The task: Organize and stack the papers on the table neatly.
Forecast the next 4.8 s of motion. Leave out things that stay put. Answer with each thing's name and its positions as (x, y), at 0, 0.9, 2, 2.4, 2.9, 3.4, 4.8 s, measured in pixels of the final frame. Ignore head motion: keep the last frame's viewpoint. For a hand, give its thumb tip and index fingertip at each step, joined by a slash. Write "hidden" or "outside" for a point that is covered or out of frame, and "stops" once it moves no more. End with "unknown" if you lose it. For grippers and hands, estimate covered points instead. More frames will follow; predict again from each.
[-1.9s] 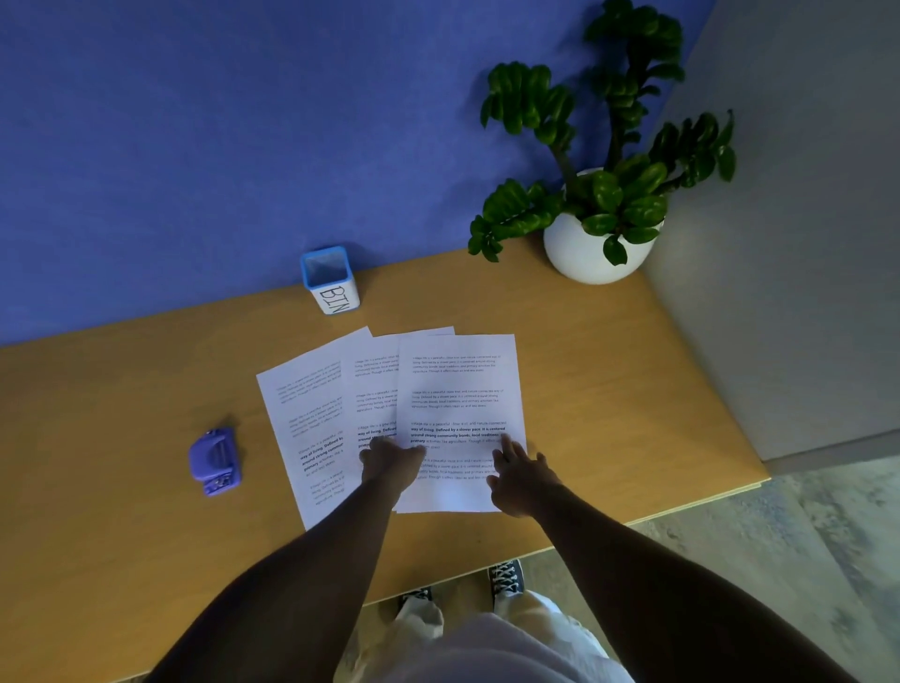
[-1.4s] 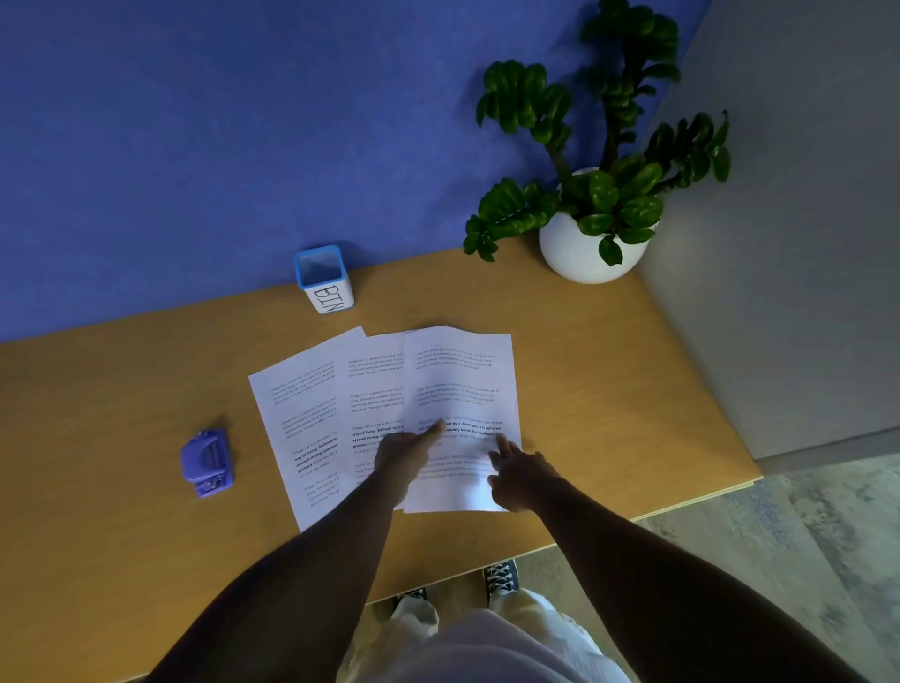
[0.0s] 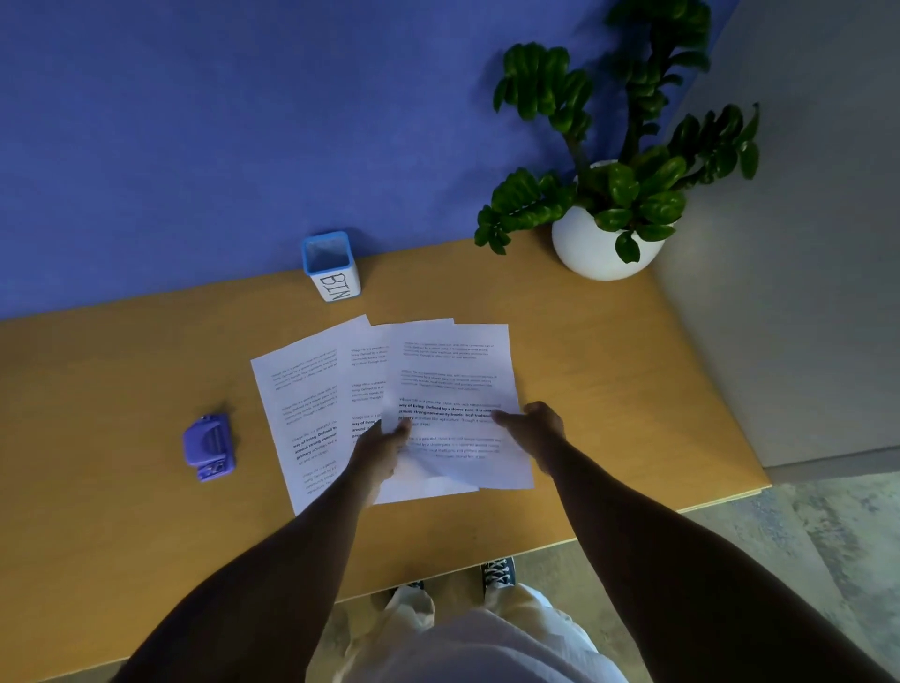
printed white paper sheet: (454, 403) (451, 408) (409, 402) (404, 392) (402, 398) (408, 405) (395, 406)
printed white paper sheet: (385, 404) (376, 410) (404, 394) (399, 385) (396, 388) (403, 393) hidden
left hand: (408, 420)/(411, 429) (393, 437)/(334, 431) (369, 420)/(367, 408) (363, 418)/(361, 406) (313, 428)/(289, 433) (339, 444)/(281, 451) (331, 390)/(353, 401)
right hand: (492, 413)/(515, 417) (505, 425)/(494, 414) (465, 420)/(457, 412) (450, 399)/(457, 409) (460, 403)/(453, 402) (466, 406)/(457, 402) (448, 404)/(444, 381)

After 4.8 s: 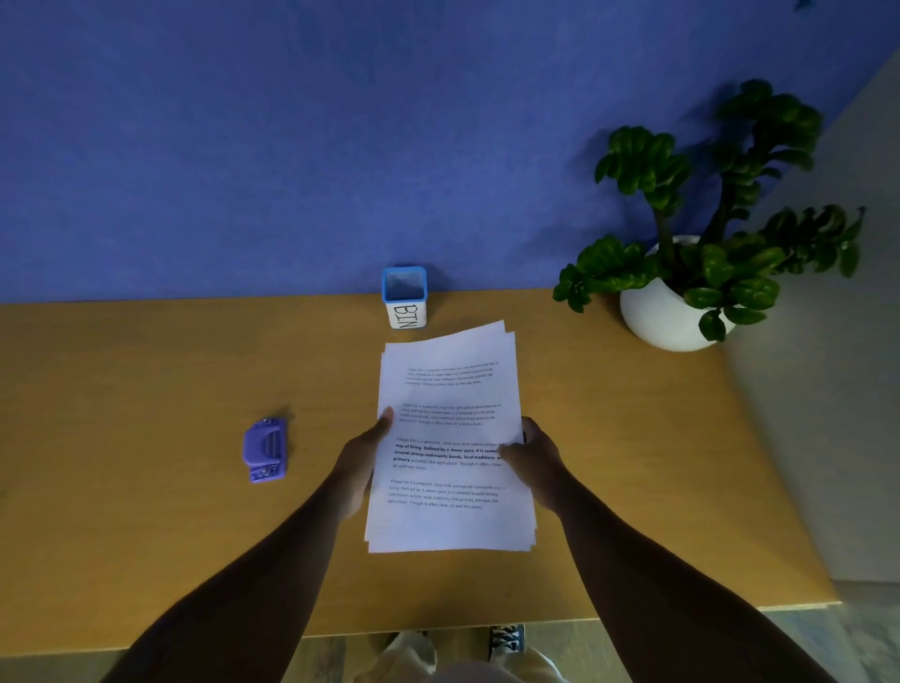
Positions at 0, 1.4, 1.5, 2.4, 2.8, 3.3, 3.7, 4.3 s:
printed white paper sheet: (450, 442) (456, 382) (454, 388) (481, 337) (457, 323) (451, 372) (453, 382) (459, 405)
left hand: (393, 416)/(410, 430) (426, 393)/(419, 375) (426, 403)/(417, 384) (382, 389)/(367, 376) (397, 390)/(389, 372) (372, 400)/(365, 391) (374, 395)/(369, 386) (395, 436)/(386, 419)
right hand: (503, 450)/(501, 425) (510, 400)/(516, 374) (508, 406)/(515, 380) (523, 375)/(524, 351) (499, 375)/(502, 347) (526, 395)/(538, 374) (526, 408)/(535, 389) (528, 430)/(536, 416)

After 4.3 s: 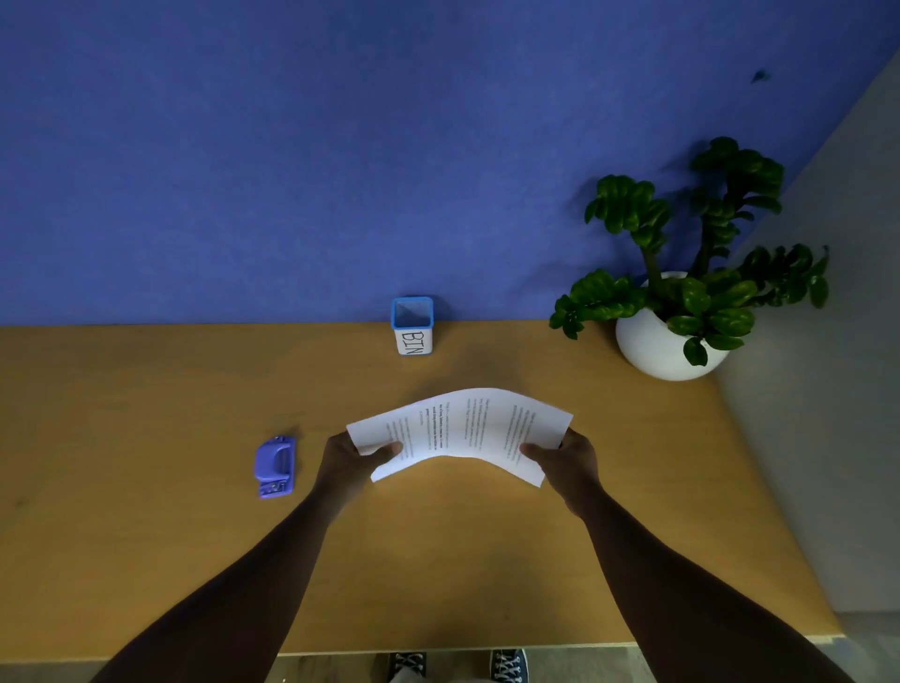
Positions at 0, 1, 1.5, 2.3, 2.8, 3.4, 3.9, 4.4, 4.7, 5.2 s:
printed white paper sheet: (460, 424) (451, 422) (456, 397) (430, 373) (461, 403) (456, 414) (457, 417) (480, 369) (484, 357) (470, 364)
left hand: (399, 452)/(391, 436) (378, 422)/(373, 418) (366, 406)/(357, 395) (411, 398)/(392, 407) (425, 420)/(421, 403) (417, 429)/(414, 415) (415, 430)/(414, 421) (395, 416)/(389, 413) (395, 405)/(391, 394) (388, 405)/(384, 395)
right hand: (526, 450)/(534, 437) (535, 427)/(536, 415) (535, 421)/(534, 408) (511, 432)/(516, 411) (504, 440)/(506, 424) (506, 437)/(508, 421) (506, 422)/(508, 413) (516, 401)/(521, 387) (512, 398)/(521, 371) (511, 404)/(521, 383)

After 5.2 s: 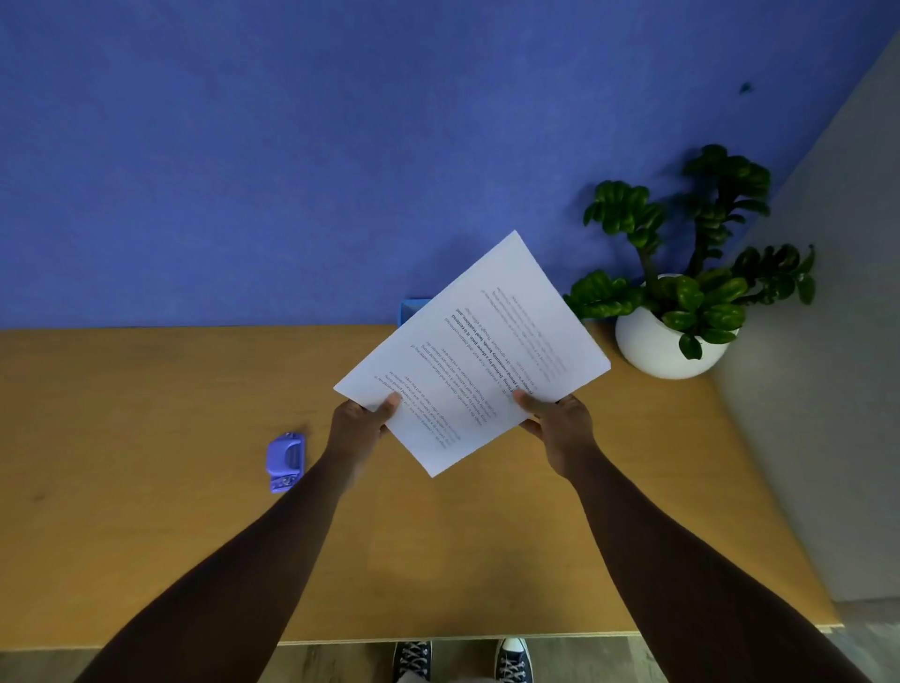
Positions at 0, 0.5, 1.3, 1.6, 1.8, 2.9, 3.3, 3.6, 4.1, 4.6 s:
printed white paper sheet: (475, 359) (461, 393) (467, 408) (460, 421) (461, 415) (456, 427) (464, 422) (462, 409) (454, 373) (438, 376)
left hand: (396, 398)/(393, 390) (379, 404)/(377, 396) (396, 423)/(392, 414) (397, 432)/(389, 428) (397, 428)/(391, 423) (359, 396)/(349, 388) (363, 409)/(351, 398) (367, 399)/(356, 388) (413, 385)/(410, 374) (404, 376)/(404, 367)
right hand: (515, 396)/(524, 376) (535, 421)/(542, 408) (534, 447)/(542, 421) (536, 437)/(542, 420) (537, 430)/(544, 412) (541, 431)/(540, 418) (545, 433)/(546, 419) (543, 430)/(543, 415) (520, 422)/(525, 402) (522, 422)/(528, 407)

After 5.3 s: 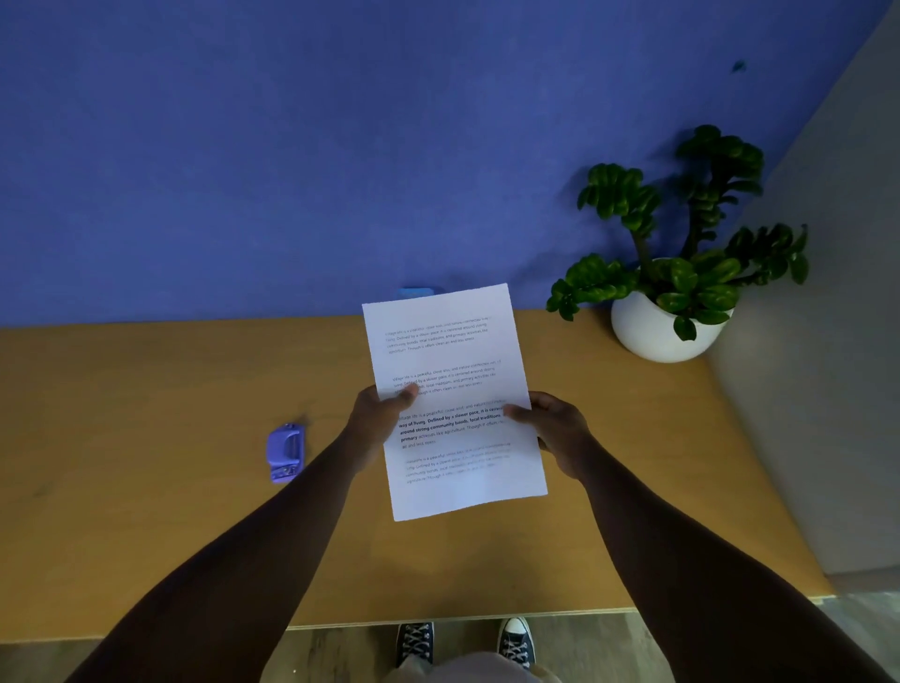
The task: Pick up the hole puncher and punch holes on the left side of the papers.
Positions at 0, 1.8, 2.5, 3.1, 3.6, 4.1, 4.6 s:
printed white paper sheet: (453, 404) (465, 439) (450, 429) (450, 434) (452, 445) (454, 455) (454, 461)
purple hole puncher: (285, 452) (286, 448) (353, 437) (376, 436) (384, 445) (387, 456) (388, 454)
left hand: (418, 389)/(420, 384) (269, 438)/(271, 463) (349, 428)/(347, 444) (374, 425)/(371, 442) (380, 435)/(377, 453) (384, 442)/(380, 468) (385, 440)/(382, 462)
right hand: (504, 410)/(509, 401) (513, 445)/(507, 438) (498, 433)/(491, 424) (497, 435)/(490, 426) (498, 445)/(491, 438) (499, 452)/(492, 446) (503, 448)/(501, 442)

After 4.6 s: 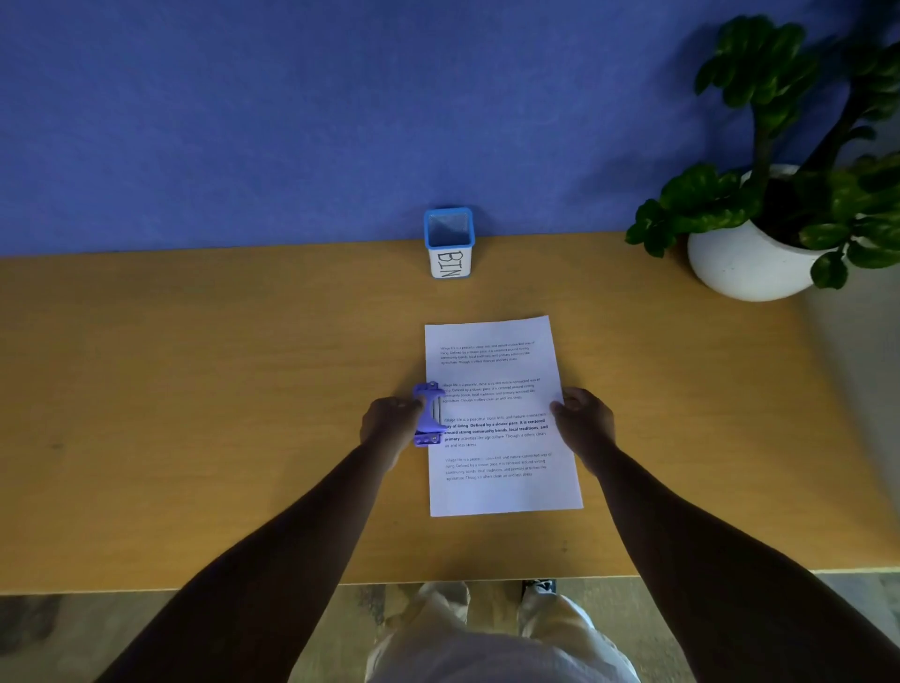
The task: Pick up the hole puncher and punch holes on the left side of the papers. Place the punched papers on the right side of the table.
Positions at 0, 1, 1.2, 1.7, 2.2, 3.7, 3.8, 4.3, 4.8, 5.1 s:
printed white paper sheet: (498, 414) (494, 413) (494, 413) (494, 413) (494, 413) (496, 414) (497, 415) (519, 417) (526, 409) (521, 391)
purple hole puncher: (427, 413) (430, 405) (431, 405) (431, 400) (432, 407) (448, 422) stops
left hand: (422, 395)/(420, 419) (434, 410)/(425, 411) (433, 409)/(414, 401) (430, 411)/(405, 400) (433, 409)/(404, 397) (418, 456)/(418, 465) (425, 460)/(426, 465) (470, 461)/(458, 459) (490, 433)/(486, 428) (489, 403)/(486, 397)
right hand: (557, 404)/(553, 396) (522, 409)/(534, 384) (522, 410)/(534, 384) (523, 411)/(536, 384) (520, 411)/(534, 385) (552, 435)/(561, 413) (552, 436)/(562, 413) (571, 437)/(585, 414) (576, 427)/(593, 408) (582, 403)/(598, 403)

